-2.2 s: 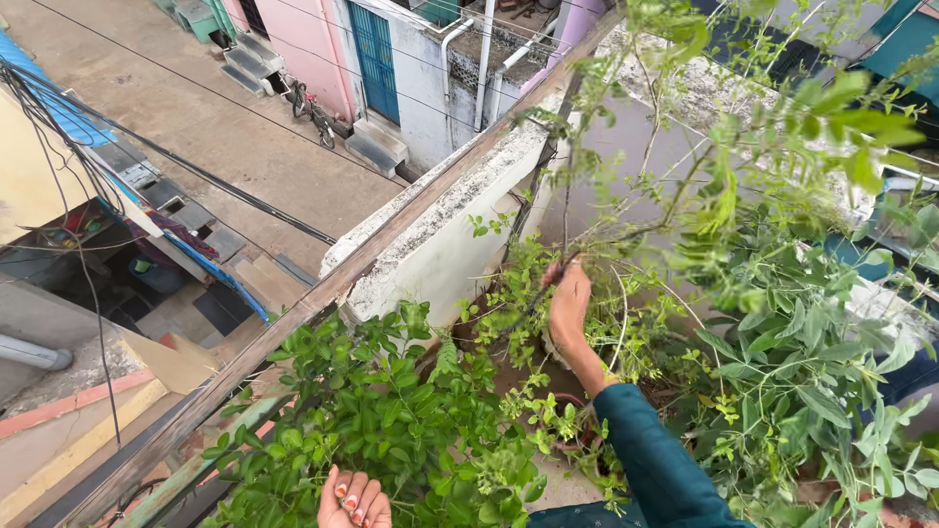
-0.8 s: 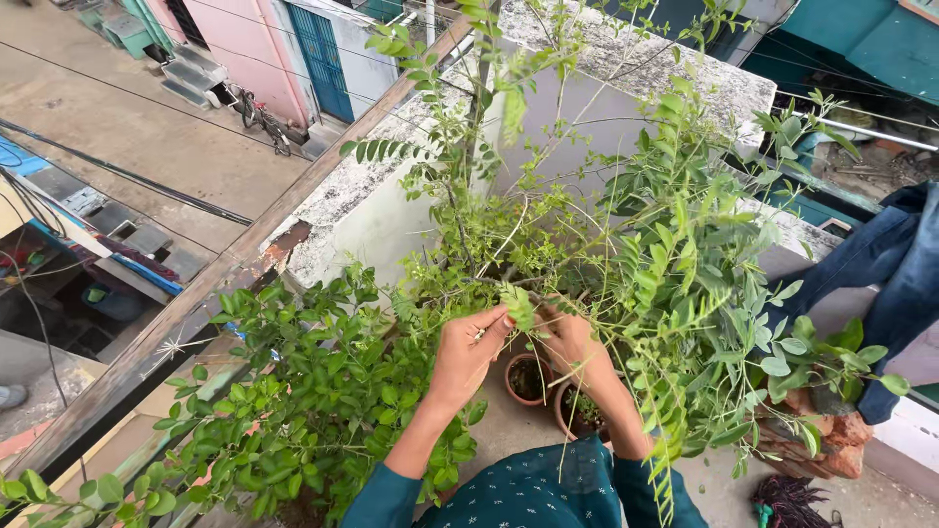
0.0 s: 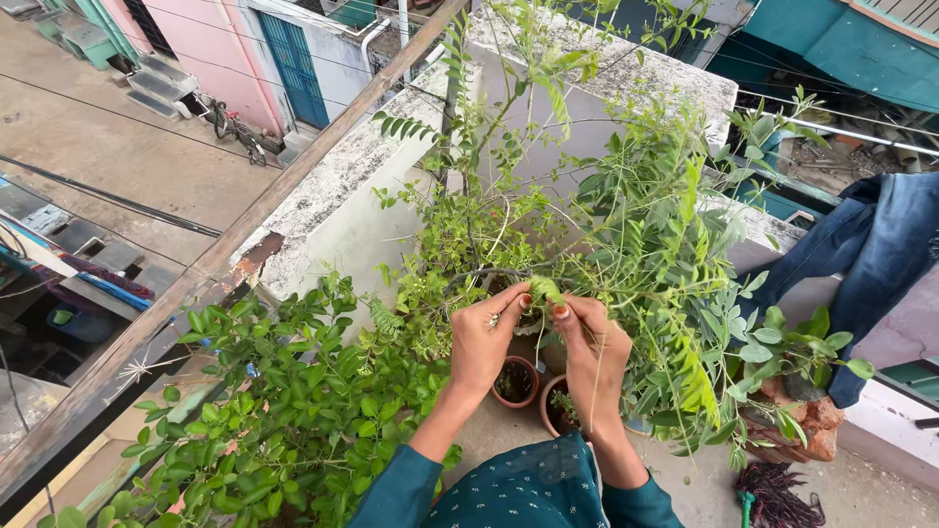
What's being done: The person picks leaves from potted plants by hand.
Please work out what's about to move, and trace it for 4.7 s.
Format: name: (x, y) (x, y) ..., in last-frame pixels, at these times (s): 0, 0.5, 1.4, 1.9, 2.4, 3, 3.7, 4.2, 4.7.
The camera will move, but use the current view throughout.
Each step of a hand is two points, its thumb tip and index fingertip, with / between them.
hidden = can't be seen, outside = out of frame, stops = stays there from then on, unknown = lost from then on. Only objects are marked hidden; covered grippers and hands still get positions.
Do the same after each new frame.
leafy branch with light-green fronds: (653, 293) (629, 300) (642, 303) (602, 318) (553, 308) (584, 301) (597, 262) (602, 256) (587, 266)
handful of small white buds: (493, 320) (496, 340) (460, 346) (447, 348) (422, 352) (439, 342) (460, 330) (476, 311) (460, 299)
left hand: (525, 299)/(523, 278) (539, 332)/(547, 344) (494, 333)/(490, 316) (479, 331)/(490, 310) (459, 342)/(462, 321) (495, 340)/(499, 321) (496, 313)/(494, 302) (512, 298)/(509, 292) (498, 282)/(490, 278)
right hand: (559, 309)/(558, 298) (554, 320)/(550, 311) (565, 337)/(553, 319) (536, 372)/(528, 323) (506, 332)/(503, 308) (514, 323)/(509, 325) (553, 322)/(541, 317) (522, 329)/(516, 325) (498, 337)/(495, 341)

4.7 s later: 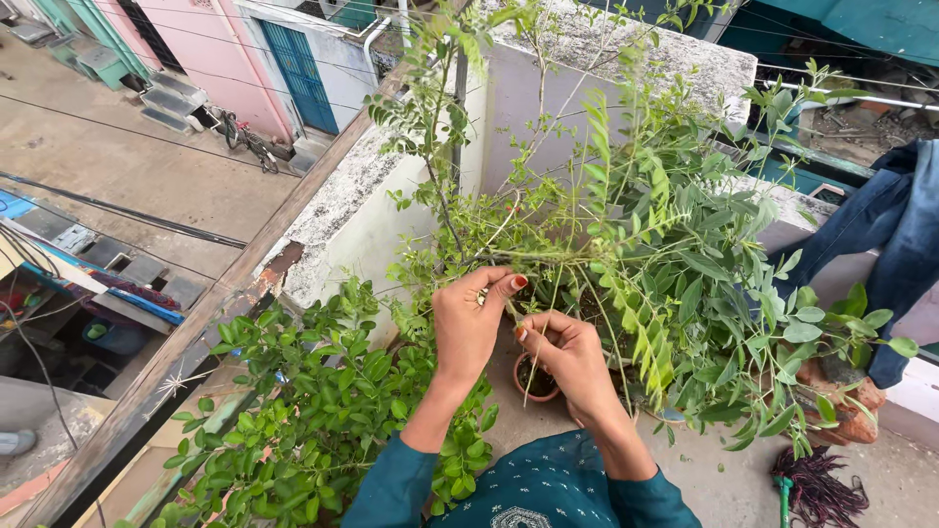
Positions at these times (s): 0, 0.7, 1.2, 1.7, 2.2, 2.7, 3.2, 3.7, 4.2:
leafy branch with light-green fronds: (609, 257) (486, 209) (482, 208) (576, 236) (541, 300) (442, 330) (362, 335) (441, 359) (437, 346)
handful of small white buds: (481, 296) (411, 283) (415, 296) (463, 312) (457, 351) hidden hidden hidden hidden
left hand: (519, 277)/(511, 273) (440, 259)/(445, 251) (445, 268)/(445, 261) (497, 290)/(497, 272) (499, 334)/(505, 294) (444, 356)/(439, 326) (417, 359)/(416, 338) (448, 380)/(443, 351) (441, 367)/(433, 335)
right hand: (522, 331)/(518, 336) (549, 338)/(543, 342) (562, 291)/(565, 269) (557, 247)/(548, 222) (530, 315)/(526, 301) (498, 310)/(500, 294) (525, 289)/(526, 264) (461, 299)/(467, 295) (489, 310)/(491, 290)

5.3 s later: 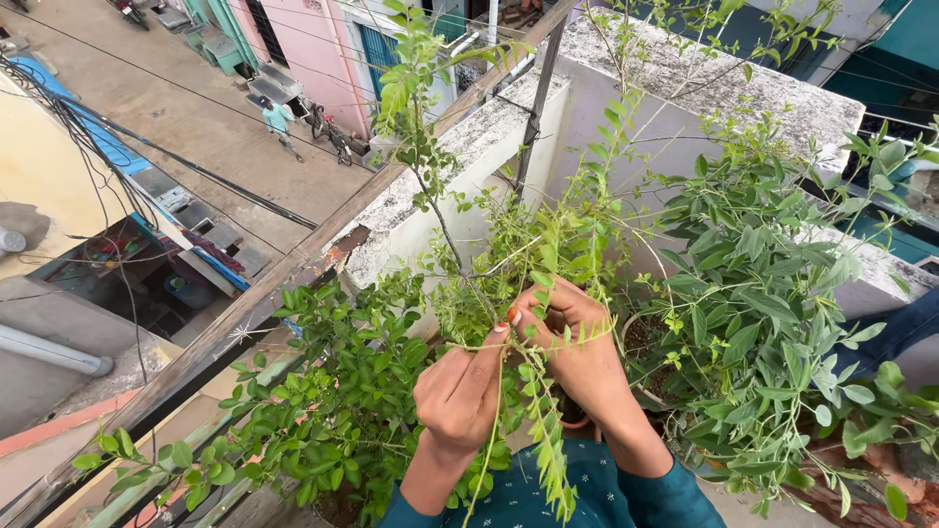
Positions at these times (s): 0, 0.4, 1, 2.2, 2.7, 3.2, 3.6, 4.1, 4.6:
leafy branch with light-green fronds: (528, 345) (537, 341) (489, 314) (532, 261) (503, 197) (549, 220) (574, 229) (591, 231) (576, 197)
handful of small white buds: hidden hidden hidden (466, 285) (467, 274) (469, 262) (500, 261) (514, 267) (491, 240)
left hand: (492, 346)/(494, 323) (489, 347)/(494, 327) (474, 329)/(465, 298) (506, 275)/(509, 263) (485, 233)/(480, 226) (517, 238)/(507, 233) (542, 245)/(537, 233) (562, 251)/(558, 242) (532, 214)/(530, 207)
right hand: (518, 314)/(517, 318) (508, 311)/(511, 313) (548, 292)/(561, 297) (518, 291)/(511, 295) (515, 318)/(510, 319) (539, 388)/(539, 310) (578, 273)/(571, 251) (573, 269)/(578, 273) (558, 288)/(568, 296)

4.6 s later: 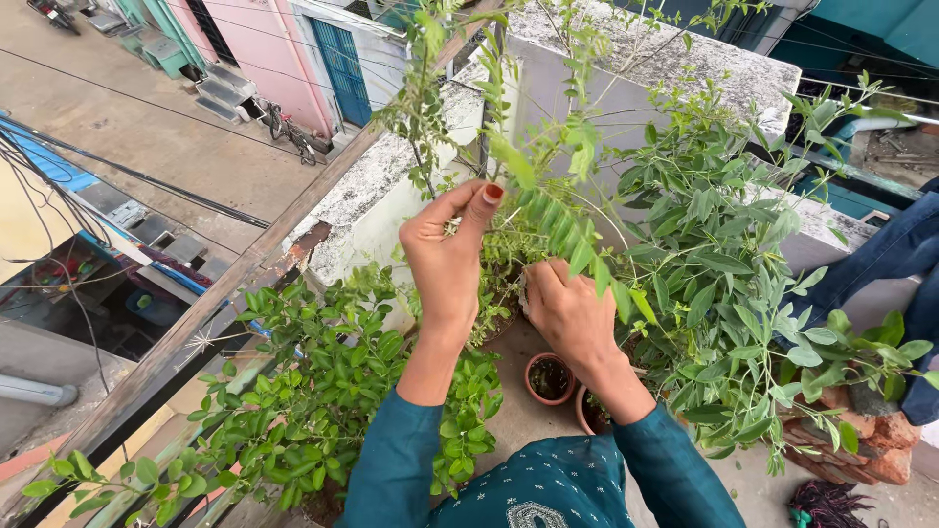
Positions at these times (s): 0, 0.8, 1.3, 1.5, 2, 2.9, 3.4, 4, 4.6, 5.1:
leafy branch with light-green fronds: (536, 176) (583, 228) (565, 257) (563, 252) (400, 218) (371, 231) (353, 275) (292, 309) (296, 267) (315, 290)
handful of small white buds: (452, 226) (476, 247) (491, 260) (491, 255) hidden hidden hidden hidden hidden hidden
left hand: (493, 196)/(490, 189) (547, 249)/(552, 230) (533, 257)/(540, 246) (537, 247)/(538, 239) (392, 214)/(399, 219) (481, 278)/(488, 267) (464, 253)/(448, 228) (439, 252)/(430, 236) (427, 238)/(416, 228) (456, 272)/(453, 223)
right hand: (524, 270)/(536, 278) (559, 248)/(549, 265) (538, 280)/(529, 284) (537, 265)/(539, 252) (548, 248)/(549, 225) (496, 248)/(483, 232) (489, 287)/(471, 276) (444, 268)/(440, 265) (475, 245)/(456, 250) (461, 269)/(452, 272)

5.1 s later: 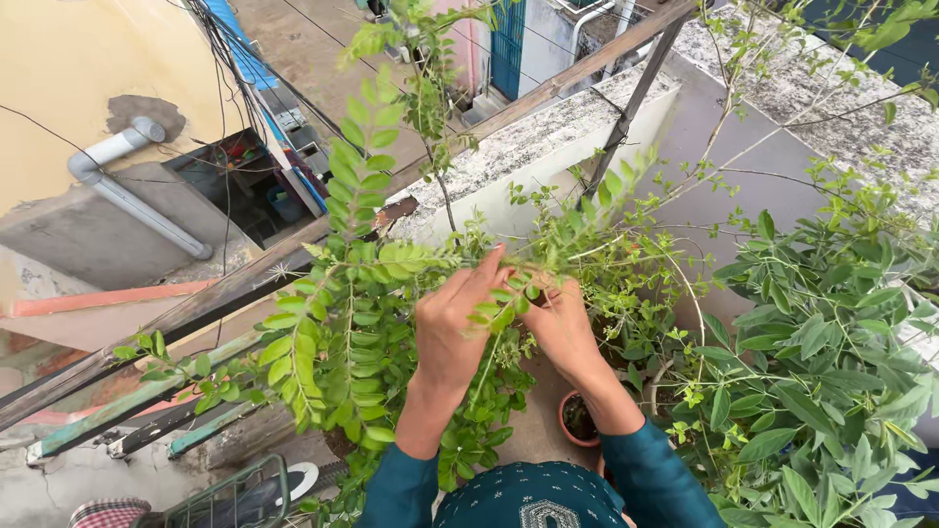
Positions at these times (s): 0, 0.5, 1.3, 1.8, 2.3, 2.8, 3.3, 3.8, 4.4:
leafy branch with light-green fronds: (357, 264) (332, 306) (337, 289) (341, 299) (340, 292) (326, 285) (348, 293) (347, 310) (368, 313)
left hand: (492, 295)/(503, 248) (473, 313)/(481, 287) (489, 329)/(498, 307) (481, 301)/(490, 274) (496, 286)/(492, 283) (471, 276)/(468, 262) (494, 300)/(491, 282) (495, 310)/(496, 298) (532, 325)/(535, 294)
right hand: (505, 289)/(497, 288) (520, 268)/(517, 259) (487, 268)/(490, 263) (539, 318)/(529, 331) (520, 309)/(514, 327) (514, 322)/(520, 294) (528, 278)/(523, 277) (556, 297)/(560, 273) (549, 331)/(544, 318)

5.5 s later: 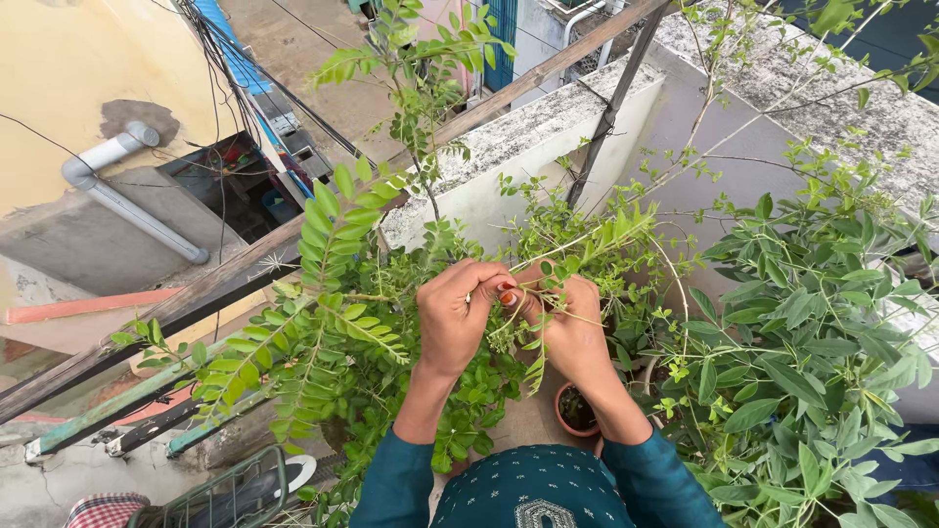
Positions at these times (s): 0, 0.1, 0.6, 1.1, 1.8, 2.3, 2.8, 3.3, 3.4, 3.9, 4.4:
leafy branch with light-green fronds: (326, 301) (325, 297) (364, 292) (365, 289) (376, 287) (352, 299) (358, 258) (361, 273) (361, 290) (356, 295) (352, 304)
handful of small white buds: (468, 298) (468, 296) (490, 297) (489, 291) (486, 282) (455, 279) (472, 281) (482, 293) (485, 295) (479, 298) hidden
left hand: (499, 278)/(505, 275) (498, 277)/(504, 272) (532, 286)/(534, 286) (523, 259)/(521, 257) (535, 257)/(539, 252) (487, 243)/(484, 221) (506, 249)/(501, 230) (518, 261)/(516, 245) (522, 267)/(520, 251) (512, 263)/(510, 252) (516, 270)/(512, 262)
right hand: (503, 294)/(515, 285) (505, 292)/(514, 286) (512, 281)/(514, 273) (545, 282)/(545, 270) (560, 281)/(560, 266) (559, 273)/(552, 260) (572, 259)/(575, 252) (575, 266)/(567, 263) (585, 265)/(580, 273) (593, 266)/(569, 249) (584, 268)/(579, 256)

